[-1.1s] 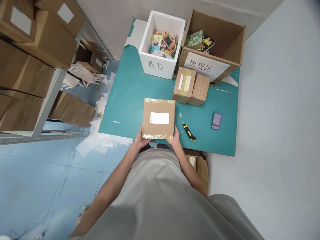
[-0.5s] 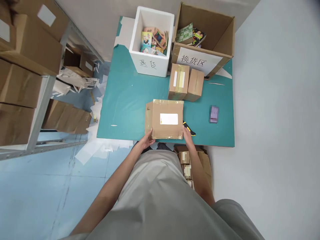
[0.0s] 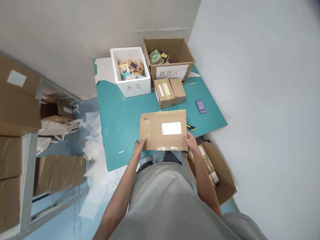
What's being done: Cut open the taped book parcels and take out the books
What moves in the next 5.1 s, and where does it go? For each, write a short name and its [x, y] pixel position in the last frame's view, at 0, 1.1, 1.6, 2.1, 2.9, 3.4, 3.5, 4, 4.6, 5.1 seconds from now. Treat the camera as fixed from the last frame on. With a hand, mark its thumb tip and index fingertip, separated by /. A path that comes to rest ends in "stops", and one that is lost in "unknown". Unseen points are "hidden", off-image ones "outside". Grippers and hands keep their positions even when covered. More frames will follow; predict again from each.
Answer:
flattenable empty cardboard box with white label: [164, 131] [193, 198] outside outside outside hidden hidden hidden hidden hidden
oblong cardboard parcel with yellow tape: [164, 93] [164, 93] [164, 93] [164, 93] [164, 93] [164, 93] [164, 93] [164, 93] [163, 94] [153, 131]
left hand: [147, 138]/[142, 138] outside outside outside outside [165, 170]/[168, 164] [160, 165]/[163, 159] [154, 132]/[154, 130] [154, 131]/[153, 131] [134, 135]/[133, 133]
right hand: [181, 136]/[181, 133] outside outside outside outside [184, 175]/[183, 171] [181, 165]/[180, 161] [164, 110]/[172, 104] [160, 103]/[172, 97] [164, 143]/[164, 125]

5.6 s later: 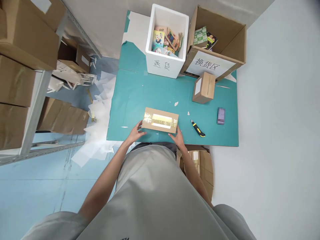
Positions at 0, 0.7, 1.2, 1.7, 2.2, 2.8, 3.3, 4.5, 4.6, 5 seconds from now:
oblong cardboard parcel with yellow tape: [160, 121] [161, 120] [159, 119] [157, 129] [156, 125] [155, 124] [158, 125] [173, 126] [172, 125] [153, 123]
left hand: [147, 132]/[144, 121] [146, 125]/[144, 121] [141, 129]/[142, 127] [139, 127]/[139, 127] [143, 136]/[142, 132] [141, 135]/[141, 133] [142, 124]/[142, 125] [183, 147]/[181, 132] [180, 144]/[177, 130] [136, 126]/[136, 128]
right hand: [168, 133]/[176, 124] [171, 131]/[170, 129] [172, 135]/[172, 132] [175, 131]/[173, 131] [169, 137]/[169, 135] [170, 135]/[169, 132] [176, 128]/[176, 128] [189, 132]/[186, 133] [188, 132]/[186, 132] [166, 130]/[166, 125]

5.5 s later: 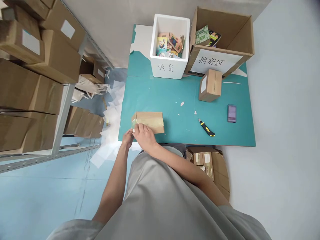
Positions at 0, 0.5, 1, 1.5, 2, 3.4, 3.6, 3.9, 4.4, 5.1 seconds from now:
oblong cardboard parcel with yellow tape: [149, 123] [165, 123] [167, 124] [167, 126] [166, 124] [168, 117] [169, 117] [170, 117] [169, 128] [169, 127]
black and yellow utility knife: [207, 129] [207, 129] [207, 129] [207, 129] [207, 129] [207, 129] [204, 125] [195, 130] [194, 126] [164, 129]
left hand: [135, 128]/[135, 127] [152, 126]/[150, 123] [152, 135]/[152, 132] [151, 125]/[151, 124] [153, 111]/[153, 113] [154, 116]/[153, 117] [154, 116]/[153, 117] [154, 117]/[154, 117] [154, 130]/[153, 126] [154, 133]/[155, 127]
right hand: [132, 135]/[132, 128] [179, 123]/[180, 124] [180, 136]/[182, 137] [184, 128]/[183, 129] unknown

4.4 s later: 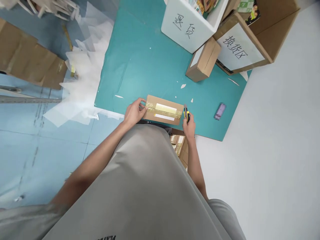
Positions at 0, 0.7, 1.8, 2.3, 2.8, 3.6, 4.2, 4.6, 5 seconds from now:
oblong cardboard parcel with yellow tape: [164, 111] [164, 110] [164, 110] [150, 109] [151, 110] [152, 108] [171, 112] stops
black and yellow utility knife: [187, 115] [157, 110] [188, 117] [163, 116] [153, 111] [179, 120] [191, 110] [165, 118] [161, 118]
left hand: [147, 108]/[147, 103] [146, 111]/[148, 105] [144, 111]/[147, 105] [129, 102]/[130, 97] [148, 126]/[148, 93] [147, 115]/[148, 85] [163, 105]/[161, 98] stops
right hand: [185, 118]/[186, 112] [160, 113]/[155, 106] [190, 121]/[186, 115] [167, 120]/[163, 112] [156, 115]/[152, 107] [175, 122]/[174, 120] [187, 112]/[188, 115] [166, 122]/[167, 113] [162, 123]/[163, 114]

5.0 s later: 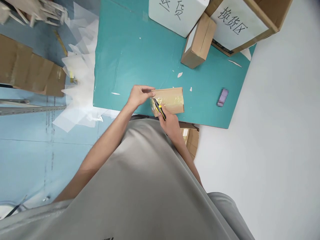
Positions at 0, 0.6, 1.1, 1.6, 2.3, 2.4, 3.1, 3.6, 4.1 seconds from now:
oblong cardboard parcel with yellow tape: [167, 101] [168, 103] [168, 103] [169, 103] [169, 102] [167, 101] [168, 102] [169, 101] [148, 100]
black and yellow utility knife: [160, 109] [156, 116] [187, 105] [186, 105] [186, 112] [185, 112] [183, 114] [194, 113] hidden
left hand: [159, 95]/[155, 90] [158, 95]/[155, 91] [156, 107]/[156, 88] [154, 108]/[156, 89] [172, 114]/[180, 100] [173, 115]/[181, 102] [173, 114]/[181, 102] [171, 115]/[178, 96] [139, 114]/[138, 90]
right hand: [160, 113]/[161, 104] [159, 124]/[159, 114] [186, 109]/[189, 102] [185, 110]/[189, 102] [185, 114]/[188, 106] [184, 114]/[187, 105] [184, 118]/[186, 111] [190, 116]/[193, 112] unknown

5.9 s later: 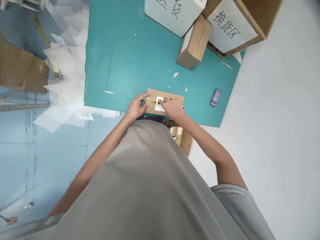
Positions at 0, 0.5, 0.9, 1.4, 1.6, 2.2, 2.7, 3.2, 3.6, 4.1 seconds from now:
oblong cardboard parcel with yellow tape: [165, 103] [165, 105] [155, 103] [144, 98] [146, 99] [151, 98] [166, 99] stops
black and yellow utility knife: [159, 103] [188, 110] [180, 113] [161, 99] [170, 103] [173, 109] [187, 102] [161, 105] [158, 110] [184, 108]
left hand: [149, 104]/[150, 96] [148, 104]/[151, 96] [136, 98]/[137, 91] [122, 93]/[121, 88] [124, 93]/[124, 89] [134, 99]/[133, 93] [156, 88]/[156, 83] [161, 89]/[158, 88] [161, 90]/[157, 88] [159, 88]/[159, 86]
right hand: [166, 105]/[161, 103] [192, 113]/[189, 110] [181, 115]/[177, 110] [161, 101]/[158, 95] [168, 104]/[166, 101] [174, 107]/[171, 106] [186, 105]/[187, 98] [161, 108]/[161, 101] [159, 114]/[160, 106] [181, 111]/[183, 104]

